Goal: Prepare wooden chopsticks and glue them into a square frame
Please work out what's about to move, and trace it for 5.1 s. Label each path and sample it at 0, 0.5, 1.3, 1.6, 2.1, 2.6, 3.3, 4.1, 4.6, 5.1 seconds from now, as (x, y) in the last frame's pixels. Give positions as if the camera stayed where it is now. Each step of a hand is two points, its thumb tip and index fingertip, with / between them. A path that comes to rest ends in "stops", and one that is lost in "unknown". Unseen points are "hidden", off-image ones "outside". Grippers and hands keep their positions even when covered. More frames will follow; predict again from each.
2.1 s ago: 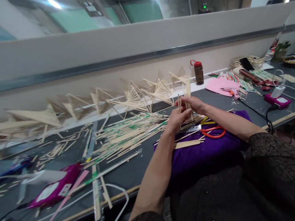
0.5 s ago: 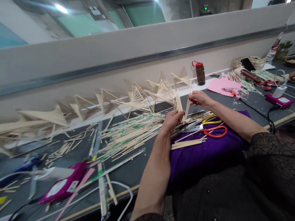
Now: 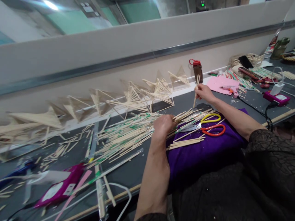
bundle of wooden chopsticks: (175, 121) (169, 110) (175, 112) (176, 112) (177, 112) (174, 112) (169, 110) (168, 110) (150, 109) (148, 113)
pair of wooden chopsticks: (196, 91) (189, 98) (183, 110) (183, 110) (185, 111) (190, 102) (189, 98) (188, 97) (184, 112) hidden
left hand: (176, 123)/(174, 122) (177, 115)/(177, 113) (188, 113)/(186, 117) (188, 113)/(189, 116) (189, 114)/(190, 118) (186, 112)/(188, 115) (182, 110)/(180, 113) (179, 110)/(178, 114) (164, 105)/(164, 107) (162, 108)/(163, 110)
right hand: (196, 91)/(195, 91) (189, 98)/(188, 98) (180, 107)/(182, 107) (180, 106)/(183, 108) (183, 98)/(185, 100) (192, 89)/(192, 90) (195, 85)/(195, 87) (195, 81)/(196, 85) (189, 100)/(192, 99) (201, 110)/(201, 111)

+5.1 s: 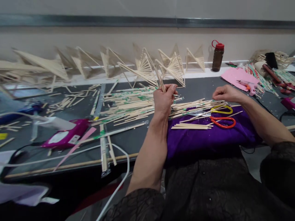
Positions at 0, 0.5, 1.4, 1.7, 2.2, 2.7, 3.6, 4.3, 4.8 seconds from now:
bundle of wooden chopsticks: (162, 86) (157, 86) (157, 87) (158, 87) (151, 87) (155, 87) (162, 87) stops
single wooden chopstick: hidden hidden (187, 90) (189, 95) (188, 103) (180, 101) (187, 96) (193, 93) (198, 90)
left hand: (177, 85)/(176, 88) (172, 84)/(171, 87) (173, 86)/(169, 90) (170, 83)/(170, 90) (163, 80)/(165, 88) (168, 82)/(169, 88) (175, 86)/(176, 91) stops
right hand: (213, 99)/(213, 101) (205, 99)/(203, 100) (204, 95)/(203, 96) (206, 98)/(206, 99) (206, 103)/(203, 103) (196, 96)/(194, 97) (205, 95)/(203, 95) (208, 87)/(208, 88) (212, 83)/(212, 81)

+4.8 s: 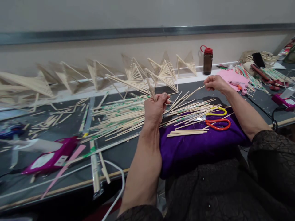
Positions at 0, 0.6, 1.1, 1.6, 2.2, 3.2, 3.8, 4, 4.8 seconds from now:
bundle of wooden chopsticks: (153, 95) (153, 95) (150, 95) (150, 95) (151, 96) (155, 96) (136, 97) (142, 96) (152, 95)
single wooden chopstick: (192, 94) (197, 84) (193, 107) hidden hidden hidden hidden hidden hidden
left hand: (168, 93)/(169, 98) (168, 93)/(169, 98) (164, 92)/(165, 96) (165, 91)/(166, 97) (166, 92)/(167, 97) (171, 94)/(171, 95) (152, 89)/(153, 93) (158, 90)/(158, 93) (168, 94)/(168, 94)
right hand: (204, 86)/(205, 85) (212, 77)/(210, 76) (208, 100)/(206, 100) (191, 96)/(187, 97) (191, 97)/(188, 98) (191, 105)/(190, 106) (206, 108)/(206, 109) (205, 105)/(204, 105) (187, 84)/(189, 86)

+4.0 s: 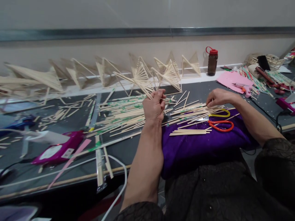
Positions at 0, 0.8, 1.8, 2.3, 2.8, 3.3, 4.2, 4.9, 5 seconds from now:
bundle of wooden chopsticks: (147, 94) (157, 93) (172, 99) (177, 99) stops
single wooden chopstick: hidden (185, 95) (195, 92) (196, 93) stops
left hand: (164, 89)/(163, 92) (173, 93)/(172, 93) (186, 104)/(184, 104) (183, 104)/(182, 105) (185, 104)/(185, 106) (184, 104)/(183, 105) (185, 105)/(183, 106) stops
right hand: (208, 105)/(207, 106) (192, 84)/(193, 86) (207, 80)/(207, 81) (208, 85)/(207, 85) (208, 85)/(207, 84) (206, 83)/(205, 84) (207, 85)/(206, 85) stops

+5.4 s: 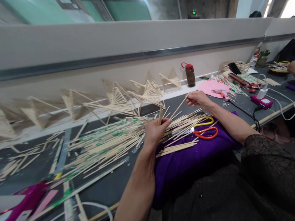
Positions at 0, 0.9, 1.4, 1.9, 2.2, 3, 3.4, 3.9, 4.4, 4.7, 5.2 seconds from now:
bundle of wooden chopsticks: (160, 117) (160, 117) (162, 117) (162, 116) (162, 117) (160, 117) (160, 117) (155, 116) (153, 116) (152, 116) (151, 116)
left hand: (170, 121)/(170, 123) (168, 121)/(168, 124) (170, 122)/(170, 124) (172, 121)/(172, 125) (170, 121)/(171, 126) (165, 119)/(166, 123) (166, 118)/(167, 122) (164, 118)/(164, 119) (163, 117)/(163, 118) (163, 117)/(163, 116) (161, 115)/(162, 114)
right hand: (187, 96)/(186, 98) (189, 99)/(188, 100) (190, 99)/(189, 99) (190, 97)/(188, 97) (191, 98)/(188, 96) (193, 107)/(191, 109) (193, 106)/(193, 109) (191, 108)/(191, 110) (192, 109)/(191, 112) (191, 107)/(191, 110) (189, 107)/(189, 110)

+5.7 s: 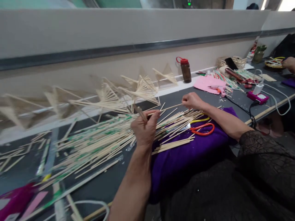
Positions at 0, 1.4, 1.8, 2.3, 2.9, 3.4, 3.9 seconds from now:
bundle of wooden chopsticks: (143, 117) (140, 116) (142, 115) (136, 116) (140, 115) (140, 115) (137, 115)
single wooden chopstick: (170, 108) (167, 114) (166, 113) (160, 112) (165, 113) stops
right hand: (184, 104)/(183, 107) (177, 116)/(178, 118) (181, 114)/(179, 117) (183, 107)/(181, 109) (180, 112)/(179, 113) (181, 112)/(180, 115) (179, 109)/(179, 112)

